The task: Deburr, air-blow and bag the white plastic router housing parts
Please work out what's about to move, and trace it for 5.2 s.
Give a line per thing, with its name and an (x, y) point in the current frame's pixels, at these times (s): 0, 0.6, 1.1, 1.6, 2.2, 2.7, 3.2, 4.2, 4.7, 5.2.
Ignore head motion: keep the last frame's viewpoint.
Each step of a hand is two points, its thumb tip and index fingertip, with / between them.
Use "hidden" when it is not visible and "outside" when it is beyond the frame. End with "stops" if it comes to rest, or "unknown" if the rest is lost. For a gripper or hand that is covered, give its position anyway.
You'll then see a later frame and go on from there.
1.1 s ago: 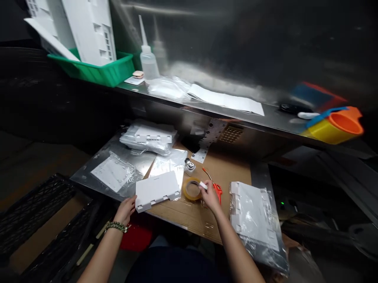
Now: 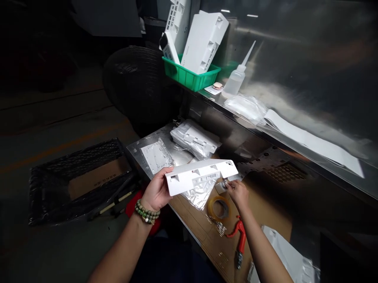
white plastic router housing: (201, 175) (216, 196) (219, 195) (214, 196) (209, 195) (223, 204) (235, 219) (243, 221) (222, 193) (222, 198)
small white wipe: (226, 184) (236, 209) (223, 215) (221, 233) (264, 206) (291, 202) (279, 200) (304, 219) (273, 208) (207, 235)
left hand: (175, 169)/(185, 167) (183, 185)/(191, 177) (192, 193)/(193, 179) (184, 193)/(184, 179) (183, 196)/(177, 179) (186, 203)/(182, 182) (190, 202)/(188, 185) (160, 179)/(182, 170) (204, 185)/(203, 167) (213, 191)/(192, 158)
right hand: (227, 184)/(226, 186) (237, 215)/(237, 210) (224, 224)/(226, 221) (228, 230)/(228, 224) (263, 212)/(261, 209) (293, 202)/(284, 196) (281, 202)/(272, 194) (313, 224)/(292, 216) (272, 214)/(274, 206) (213, 242)/(208, 237)

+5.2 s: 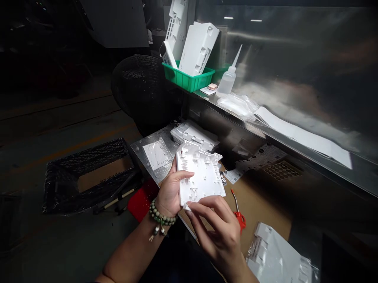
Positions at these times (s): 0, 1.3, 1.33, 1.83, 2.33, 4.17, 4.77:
white plastic router housing: (200, 175) (181, 181) (181, 182) (174, 197) (184, 197) (119, 214) (119, 213)
small white wipe: (187, 207) (231, 199) (233, 197) (240, 170) (235, 175) (215, 201) (215, 201)
red air blow gun: (240, 220) (240, 220) (240, 220) (240, 220) (240, 220) hidden (176, 252)
left hand: (196, 173)/(183, 148) (156, 177)/(164, 155) (156, 179)/(163, 156) (148, 198)/(148, 170) (162, 196)/(161, 167) (120, 220)/(121, 215) (115, 222)/(114, 212)
right hand: (193, 214)/(186, 206) (240, 206)/(237, 201) (242, 205)/(240, 200) (252, 177)/(248, 172) (239, 177)/(237, 175) unknown

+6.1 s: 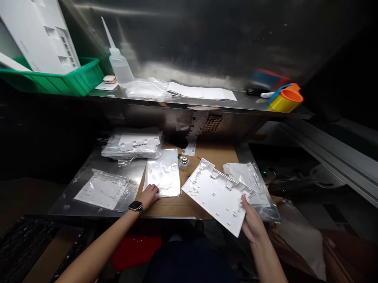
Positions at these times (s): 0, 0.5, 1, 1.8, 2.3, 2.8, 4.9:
white plastic router housing: (219, 196) (225, 198) (224, 194) (161, 214) (149, 199) (182, 180) (251, 186)
clear plastic bag: (162, 175) (162, 175) (164, 175) (164, 170) (163, 164) (154, 183) (253, 189)
left hand: (163, 195)/(162, 191) (161, 198)/(161, 193) (159, 189)/(159, 187) (164, 179)/(164, 178) (158, 177)/(159, 175) (158, 172)/(163, 159) (245, 201)/(247, 192)
right hand: (241, 195)/(234, 191) (252, 202)/(243, 195) (245, 196)/(239, 191) (184, 192)/(176, 197) (173, 180)/(167, 187) (198, 184)/(197, 179) outside

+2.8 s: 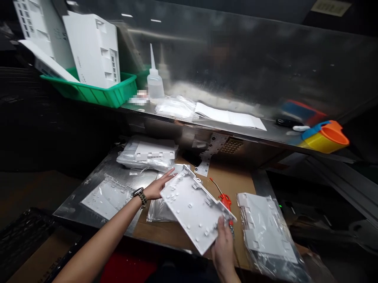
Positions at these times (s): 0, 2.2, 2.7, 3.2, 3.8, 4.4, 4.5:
white plastic router housing: (195, 208) (264, 225) (268, 227) stops
white plastic router housing: hidden outside outside (270, 237) (237, 251) (246, 238) (247, 237)
clear plastic bag: (162, 203) (269, 231) stops
left hand: (169, 191)/(176, 177) (264, 246)/(266, 234) unknown
right hand: (213, 217)/(210, 208) outside unknown

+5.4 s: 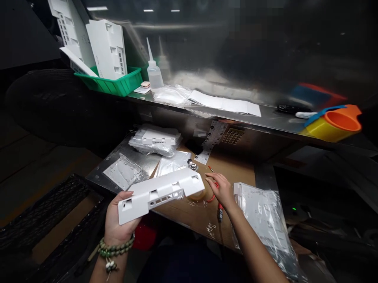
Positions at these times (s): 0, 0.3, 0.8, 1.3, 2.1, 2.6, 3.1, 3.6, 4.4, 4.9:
white plastic router housing: (161, 193) (139, 191) (135, 186) (135, 187) (135, 190) (133, 189) (134, 188) (133, 187) (133, 185) (142, 195)
small white wipe: hidden hidden (195, 186) (195, 176) (161, 185) (150, 195) (139, 207) (147, 196) (104, 262) (201, 179)
left hand: (135, 195)/(142, 182) (110, 194)/(114, 181) (105, 190)/(110, 179) (106, 192)/(109, 177) (106, 204)/(105, 184) (110, 202)/(109, 184) (116, 200)/(115, 197) (111, 199)/(112, 188) (87, 192)/(114, 181) (63, 211)/(116, 185)
right hand: (207, 182)/(203, 180) (191, 188)/(192, 183) (191, 188)/(192, 185) (189, 180)/(191, 173) (153, 194)/(148, 190) (145, 202)/(141, 199) (133, 212)/(129, 210) (137, 206)/(132, 203) (93, 275)/(80, 260) (197, 177)/(195, 176)

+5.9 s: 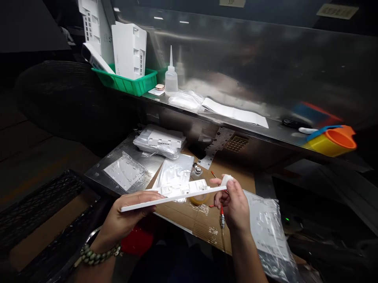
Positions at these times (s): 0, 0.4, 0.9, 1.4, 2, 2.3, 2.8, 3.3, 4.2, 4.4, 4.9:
white plastic router housing: (176, 194) (180, 196) (175, 203) (164, 180) (161, 184) (160, 183) (161, 179) (141, 187) (156, 208) (159, 206) (161, 211)
small white wipe: (226, 181) (223, 183) (223, 197) (154, 219) (143, 228) (144, 225) (140, 225) (203, 189) (206, 159) (200, 161) (165, 183)
left hand: (156, 208)/(152, 200) (150, 213)/(162, 205) (133, 184)/(154, 176) (138, 172)/(156, 163) (143, 173)/(152, 161) (142, 173)/(154, 163) (136, 174)/(154, 163) (94, 185)/(107, 168) (117, 198)/(124, 176) (125, 197)/(127, 176) (160, 193)/(161, 180)
right hand: (230, 180)/(221, 178) (225, 183)/(219, 179) (223, 194)/(216, 187) (161, 223)/(157, 214) (153, 232)/(145, 227) (154, 230)/(146, 225) (149, 230)/(141, 224) (209, 193)/(206, 187) (209, 161)/(205, 159) (206, 165)/(202, 164) (171, 188)/(165, 183)

